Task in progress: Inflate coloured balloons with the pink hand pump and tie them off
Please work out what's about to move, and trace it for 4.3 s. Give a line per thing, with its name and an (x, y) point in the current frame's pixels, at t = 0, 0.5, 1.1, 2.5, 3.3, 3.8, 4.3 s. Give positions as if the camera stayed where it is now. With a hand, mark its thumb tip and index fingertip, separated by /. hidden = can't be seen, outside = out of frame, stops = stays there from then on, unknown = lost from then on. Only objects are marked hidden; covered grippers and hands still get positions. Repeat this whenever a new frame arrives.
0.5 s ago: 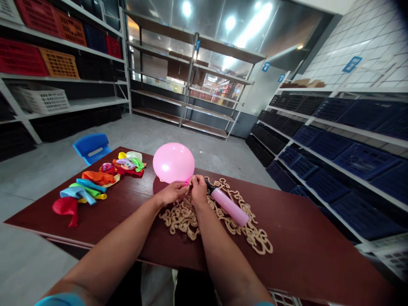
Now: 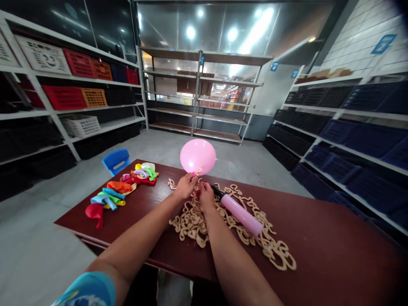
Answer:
pink balloon: (198, 157) (222, 149) hidden hidden hidden hidden hidden
red balloon: (94, 212) (94, 212) (94, 212) (185, 181) (172, 184) (172, 185) (171, 181)
pink hand pump: (238, 212) (238, 212) (238, 212) (238, 212) (238, 212) (231, 204) (198, 190)
left hand: (198, 175)/(198, 181) (203, 170)/(200, 169) (105, 184)/(105, 187) (188, 182)/(188, 182) (182, 176)/(185, 178) (187, 179)/(187, 177) (169, 174)/(173, 171)
right hand: (200, 182)/(200, 185) (199, 183)/(200, 186) (195, 186)/(196, 188) (193, 185)/(192, 183) (204, 185)/(204, 183) (236, 220)/(242, 208) (205, 203)/(206, 187)

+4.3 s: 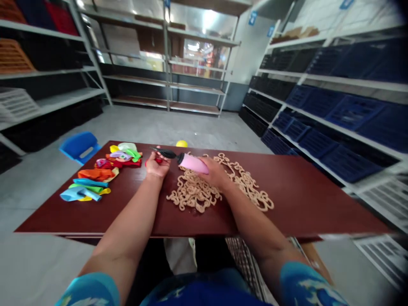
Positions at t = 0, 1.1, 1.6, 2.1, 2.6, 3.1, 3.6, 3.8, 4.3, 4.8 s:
red balloon: (157, 160) (139, 163) (142, 165) (140, 162) (134, 139) (101, 107) (107, 115) (130, 127) (120, 113) (101, 98)
pink hand pump: (191, 162) (189, 169) (185, 170) (186, 168) (200, 163) (211, 156) stops
left hand: (154, 152)/(158, 148) (147, 148)/(151, 146) (140, 147)/(154, 148) (151, 148)/(159, 147) (152, 123)/(160, 139) (132, 99)/(139, 111) (140, 107)/(147, 121) (158, 120)/(163, 133) (156, 111)/(160, 127) (149, 95)/(150, 113)
right hand: (198, 174)/(197, 159) (200, 177)/(196, 164) (198, 178)/(195, 163) (195, 177)/(195, 163) (202, 171)/(203, 163) (210, 165)/(210, 157) (209, 167)/(210, 159) (206, 167)/(208, 159) stops

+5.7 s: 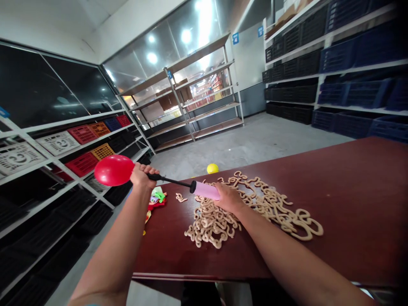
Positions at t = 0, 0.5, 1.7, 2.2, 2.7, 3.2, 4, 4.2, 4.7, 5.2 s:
red balloon: (114, 171) (142, 170) (143, 174) (121, 176) (131, 174) (132, 180) (142, 170) (145, 176) (92, 175) (140, 176)
left hand: (142, 162)/(141, 171) (165, 162)/(169, 173) (166, 167)/(169, 178) (149, 169)/(149, 179) (157, 167)/(159, 177) (159, 170)/(161, 181) (168, 167)/(173, 178) (170, 168)/(175, 178) (132, 164)/(133, 174) (167, 170)/(170, 180)

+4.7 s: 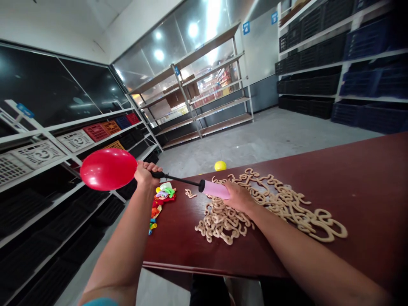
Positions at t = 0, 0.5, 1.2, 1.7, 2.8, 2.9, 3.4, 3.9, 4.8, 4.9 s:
red balloon: (109, 169) (152, 171) (114, 168) (154, 170) (144, 169) (152, 167) (127, 156) (156, 165) (137, 163) (151, 170)
left hand: (144, 159)/(146, 169) (177, 165)/(181, 175) (148, 158)/(150, 168) (179, 164)/(185, 174) (179, 166)/(177, 164) (186, 168)/(183, 165) (168, 162)/(165, 157) (191, 168)/(188, 166) (174, 168)/(172, 168) (183, 170)/(181, 170)

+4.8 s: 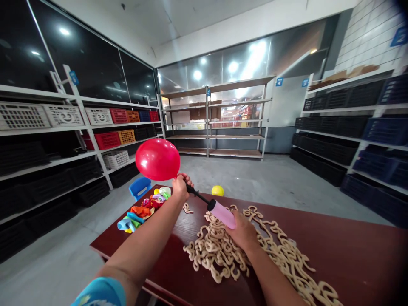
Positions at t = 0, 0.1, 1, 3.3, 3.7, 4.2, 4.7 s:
red balloon: (157, 160) (165, 171) (153, 165) (253, 198) (252, 197) (197, 173) (186, 175)
pink hand pump: (221, 212) (221, 213) (221, 215) (250, 243) stops
left hand: (187, 177)/(185, 176) (194, 183)/(192, 182) (182, 180)/(179, 180) (226, 228)/(225, 232) (225, 221)/(224, 228) (197, 198)/(195, 201) (194, 197)/(194, 200)
right hand: (230, 224)/(231, 215) (230, 225)/(230, 215) (230, 226)/(231, 216) (221, 216)/(218, 216) (222, 218)/(220, 220) (212, 226)/(210, 222) (203, 224)/(202, 226)

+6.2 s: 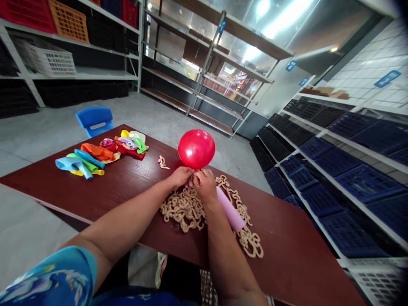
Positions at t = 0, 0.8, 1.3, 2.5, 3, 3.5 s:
red balloon: (196, 149) (213, 152) (202, 150) (195, 147) stops
tan balloon tie: (192, 177) (186, 166) (188, 162) (187, 164) (192, 168) (194, 170)
left hand: (197, 170)/(195, 177) (195, 170)/(193, 174) (192, 166)/(188, 168) (188, 160)/(188, 169) (193, 167)/(192, 174) (194, 168)/(193, 175)
right hand: (197, 176)/(195, 178) (191, 156)/(189, 156) (201, 168)/(195, 174) (190, 171)/(189, 170) (194, 169)/(196, 168) (195, 169)/(196, 172)

